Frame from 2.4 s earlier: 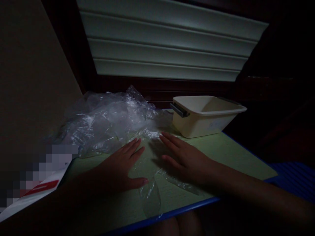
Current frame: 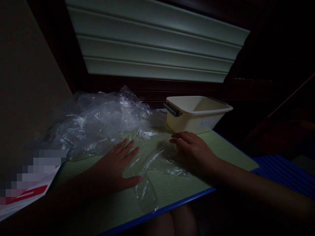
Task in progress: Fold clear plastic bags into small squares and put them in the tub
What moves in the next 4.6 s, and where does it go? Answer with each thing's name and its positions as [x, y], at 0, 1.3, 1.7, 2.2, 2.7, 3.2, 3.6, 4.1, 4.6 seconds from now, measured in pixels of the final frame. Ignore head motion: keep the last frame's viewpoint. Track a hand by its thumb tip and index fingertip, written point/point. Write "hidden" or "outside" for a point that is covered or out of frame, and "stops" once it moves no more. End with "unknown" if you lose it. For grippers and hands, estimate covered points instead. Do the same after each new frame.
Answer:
clear plastic glove: [155, 159] [155, 160] [153, 161] [154, 161] [151, 165] [153, 163] [150, 156] [152, 157] [148, 160]
left hand: [140, 179]/[137, 150] [141, 179]/[137, 149] [142, 180]/[137, 149] [142, 173]/[137, 148] [140, 177]/[138, 152] [137, 176]/[140, 152] [134, 176]/[139, 156] [128, 166]/[139, 155] [135, 169]/[133, 173]
right hand: [179, 147]/[169, 144] [177, 152]/[172, 141] [156, 172]/[150, 151] [192, 177]/[179, 156] [143, 153]/[138, 140] [146, 155]/[141, 141] [150, 202]/[149, 189] [149, 201]/[152, 204] [142, 154]/[150, 161]

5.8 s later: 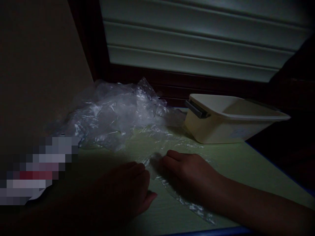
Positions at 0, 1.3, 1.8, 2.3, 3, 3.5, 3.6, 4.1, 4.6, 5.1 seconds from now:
clear plastic glove: [159, 164] [163, 166] [165, 168] [164, 165] [163, 166] [162, 166] [162, 166] [161, 166] [159, 165] [162, 168]
left hand: [149, 188]/[141, 195] [151, 189]/[146, 190] [150, 184]/[149, 187] [152, 184]/[152, 188] [148, 178]/[149, 188] [149, 176]/[148, 187] [149, 175]/[148, 188] [160, 187]/[148, 188] [160, 184]/[149, 189] [159, 184]/[150, 186]
right hand: [167, 168]/[163, 170] [167, 162]/[166, 165] [173, 168]/[171, 170] [171, 189]/[171, 193] [171, 190]/[172, 193] [187, 201]/[165, 191] [184, 195]/[166, 189] [171, 199]/[165, 197] [173, 198]/[163, 206] [165, 179]/[170, 179]

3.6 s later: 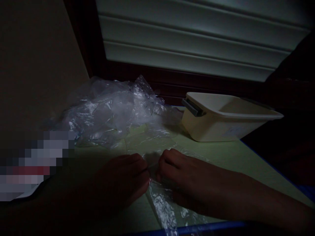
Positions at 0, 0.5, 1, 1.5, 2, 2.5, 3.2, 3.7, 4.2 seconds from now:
left hand: [144, 173]/[143, 185] [154, 184]/[143, 185] [154, 181]/[144, 186] [153, 181]/[145, 183] [154, 187]/[150, 188] [152, 179]/[148, 188] [149, 173]/[150, 175] [156, 194]/[148, 195] [156, 192]/[146, 194]
right hand: [177, 192]/[160, 186] [164, 195]/[158, 194] [166, 194]/[156, 202] [159, 175]/[164, 175] [160, 173]/[165, 171] [165, 174]/[168, 173] [169, 166]/[162, 167] [165, 161]/[160, 161] [160, 168]/[162, 171]

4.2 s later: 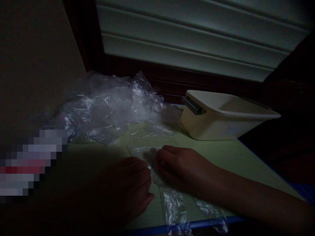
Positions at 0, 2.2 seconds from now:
left hand: [155, 189]/[145, 192] [161, 184]/[151, 195]
right hand: [160, 166]/[161, 169] [173, 196]/[172, 206]

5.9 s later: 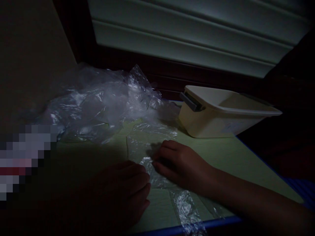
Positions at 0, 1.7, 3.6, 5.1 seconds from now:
right hand: [155, 163]/[155, 164] [163, 212]/[163, 215] [168, 210]/[151, 203] [162, 174]/[157, 154]

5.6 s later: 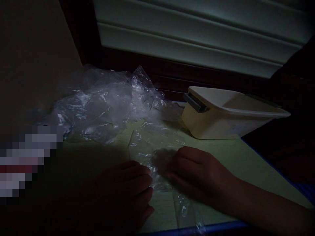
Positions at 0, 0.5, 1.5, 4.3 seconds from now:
left hand: [157, 200]/[145, 202] [155, 190]/[148, 198] [155, 192]/[148, 199] [152, 193]/[150, 200]
right hand: [169, 171]/[167, 175] [165, 181]/[162, 185] [169, 154]/[172, 162] [166, 195]/[163, 185]

